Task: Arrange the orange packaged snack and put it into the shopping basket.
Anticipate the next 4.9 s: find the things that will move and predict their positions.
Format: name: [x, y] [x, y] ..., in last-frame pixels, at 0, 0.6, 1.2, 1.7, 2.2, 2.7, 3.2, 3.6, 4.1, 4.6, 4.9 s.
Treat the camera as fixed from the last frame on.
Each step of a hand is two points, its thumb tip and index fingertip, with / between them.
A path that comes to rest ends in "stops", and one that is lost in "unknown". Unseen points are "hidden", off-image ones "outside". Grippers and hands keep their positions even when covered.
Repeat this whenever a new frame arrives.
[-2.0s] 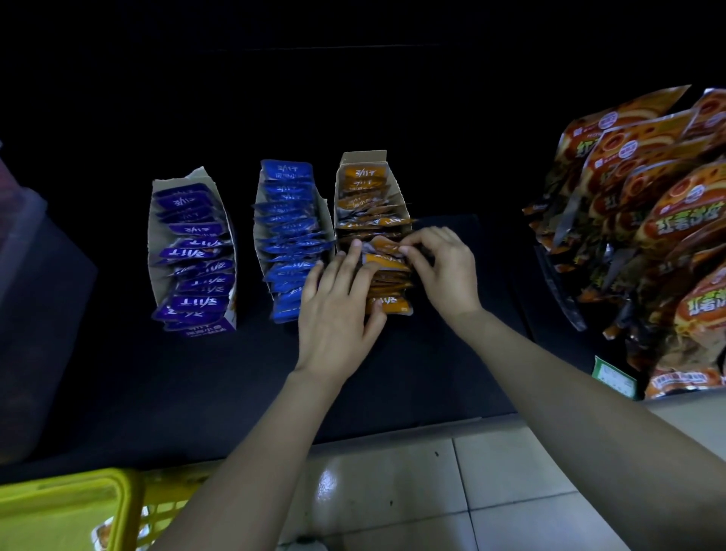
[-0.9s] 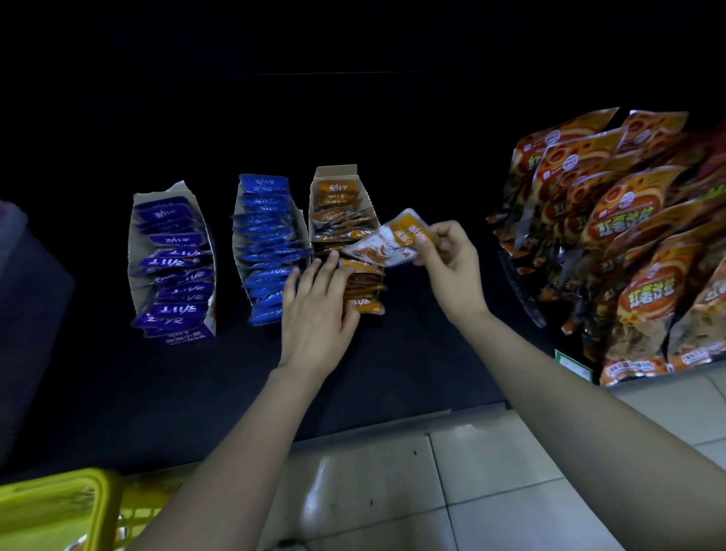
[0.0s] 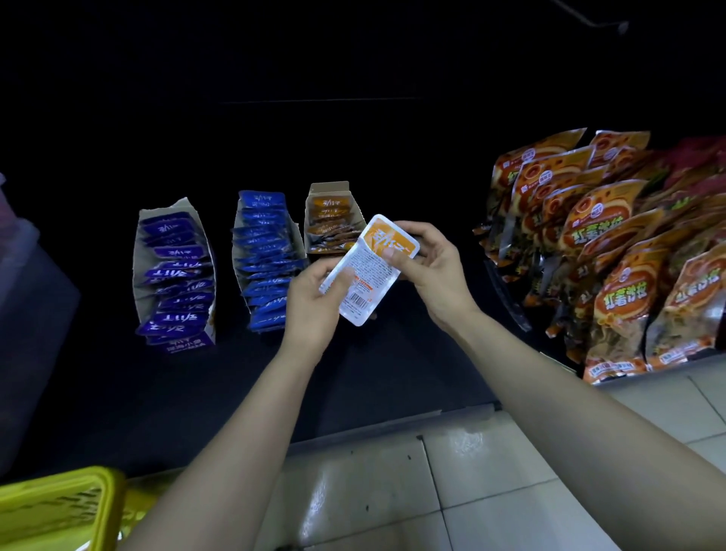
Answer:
orange and white snack packet: [370, 269] [373, 252] [371, 249] [361, 252] [355, 261] [351, 269] hidden hidden hidden hidden hidden
left hand: [349, 270]/[359, 264] [359, 280]/[368, 257] [345, 306]/[340, 274] [341, 306]/[338, 276] [339, 304]/[340, 273] [339, 301]/[339, 257] [340, 298]/[340, 268] [339, 300]/[339, 268] [339, 305]/[340, 269] stops
right hand: [383, 253]/[390, 231] [384, 233]/[392, 227] [383, 247]/[384, 237] [369, 252]/[365, 243] [367, 261]/[362, 256] [354, 270]/[352, 266] [367, 259]/[366, 251] [371, 257]/[368, 258] [376, 254]/[374, 260] [379, 258]/[377, 260] [368, 250]/[366, 250]

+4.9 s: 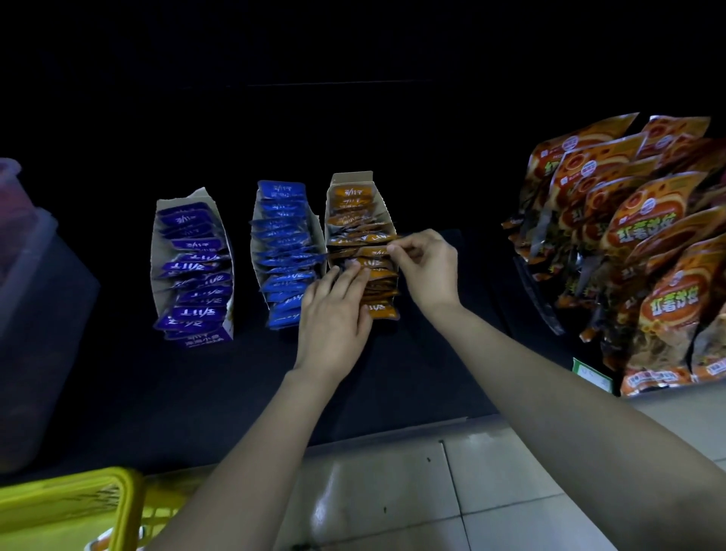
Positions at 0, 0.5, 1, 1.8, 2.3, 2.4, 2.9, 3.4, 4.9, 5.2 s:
orange and white snack packet: [370, 251] [395, 238] [393, 250] [393, 249] [426, 212] [416, 213] [410, 232] [375, 253] hidden hidden
left hand: [362, 305]/[362, 267] [366, 303]/[363, 262] [380, 269]/[384, 247] [387, 267]/[390, 242] [379, 295]/[365, 253] [376, 298]/[363, 255] [366, 302]/[358, 265] [365, 301]/[358, 265] [357, 302]/[349, 271] [356, 301]/[351, 265]
right hand: [392, 246]/[390, 245] [435, 227]/[429, 233] [432, 224]/[413, 235] [410, 239]/[410, 230] [452, 220]/[458, 213] [442, 218]/[448, 210] [441, 231]/[443, 222] [393, 252]/[394, 251] stops

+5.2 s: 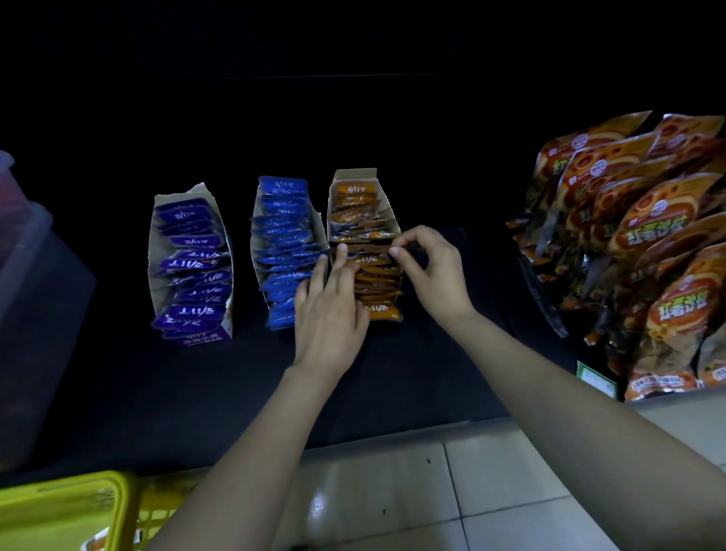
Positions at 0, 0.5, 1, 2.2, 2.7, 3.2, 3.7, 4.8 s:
orange and white snack packet: [372, 249] [418, 236] [411, 242] [411, 220] [395, 227] [373, 246] [362, 255] hidden
left hand: [358, 302]/[353, 264] [402, 293]/[383, 246] [380, 274]/[391, 249] [374, 290]/[359, 258] [369, 296]/[353, 260] [361, 299]/[350, 263] [354, 301]/[351, 262] [361, 298]/[350, 257]
right hand: [393, 249]/[395, 249] [448, 223]/[451, 222] [438, 226]/[428, 232] [438, 223]/[440, 215] [420, 228]/[419, 219] [398, 245]/[392, 239] [380, 255]/[373, 249] [394, 236]/[391, 241]

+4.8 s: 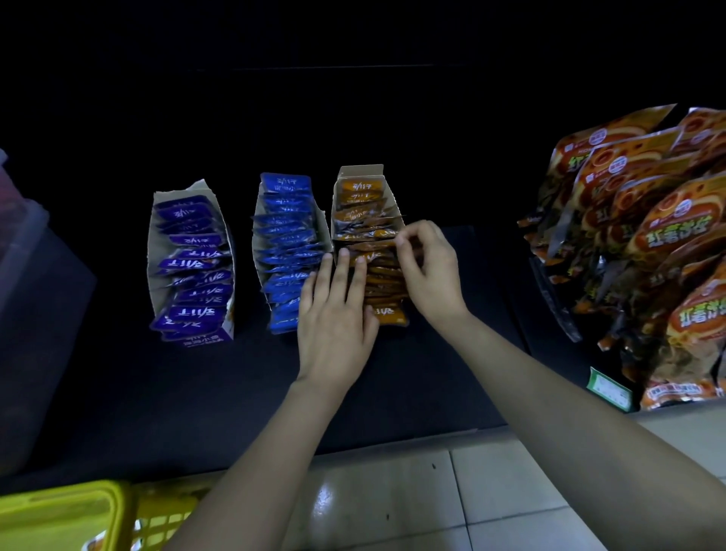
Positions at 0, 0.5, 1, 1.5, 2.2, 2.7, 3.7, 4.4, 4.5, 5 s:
orange and white snack packet: [375, 244] [383, 240] [424, 247] [397, 272] [415, 276] [426, 215] [382, 241] [377, 240] [377, 240] [365, 253]
left hand: [366, 301]/[355, 258] [366, 305]/[357, 256] [425, 302]/[404, 237] [366, 271]/[373, 262] [413, 294]/[419, 281] [382, 302]/[357, 253] [366, 304]/[358, 265] stops
right hand: [401, 237]/[398, 241] [413, 239]/[413, 244] [459, 224]/[465, 238] [431, 245]/[438, 231] [423, 244]/[432, 258] [452, 213]/[456, 205] [401, 243]/[396, 238] [399, 240]/[393, 235] [399, 238]/[393, 233] [382, 253]/[378, 249]

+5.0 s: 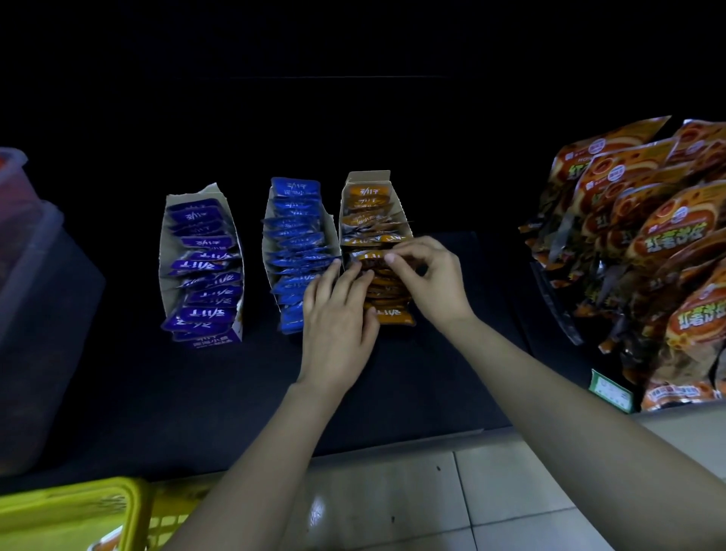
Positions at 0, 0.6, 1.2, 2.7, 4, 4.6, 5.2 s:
orange and white snack packet: hidden hidden hidden [372, 240] [379, 240] [402, 231] [417, 232]
left hand: [369, 305]/[366, 269] [371, 297]/[364, 256] [370, 296]/[366, 262] [369, 298]/[361, 261] [370, 295]/[362, 260] [373, 293]/[366, 256] [399, 281]/[390, 233]
right hand: [390, 256]/[386, 252] [384, 242]/[383, 233] [383, 241]/[385, 239] [396, 234]/[395, 238] [403, 241]/[405, 236] [444, 222]/[441, 222] [438, 224]/[454, 235]

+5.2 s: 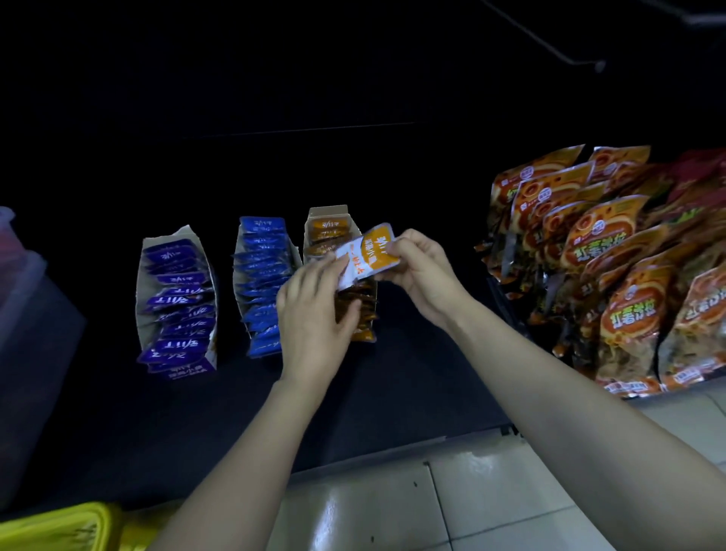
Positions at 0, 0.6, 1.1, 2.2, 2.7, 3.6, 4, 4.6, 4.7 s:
orange and white snack packet: [365, 257] [350, 274] [377, 258] [349, 251] [353, 248] [339, 264] [340, 269] [343, 275] [338, 275]
left hand: [353, 301]/[341, 259] [331, 276]/[341, 272] [363, 302]/[360, 271] [341, 305]/[322, 277] stops
right hand: [384, 248]/[395, 256] [376, 258]/[376, 246] [379, 256]/[381, 242] [363, 252]/[367, 236] [366, 252]/[370, 235] [358, 266]/[355, 259] [364, 267]/[360, 260] [345, 276]/[350, 264] [351, 268]/[355, 262]

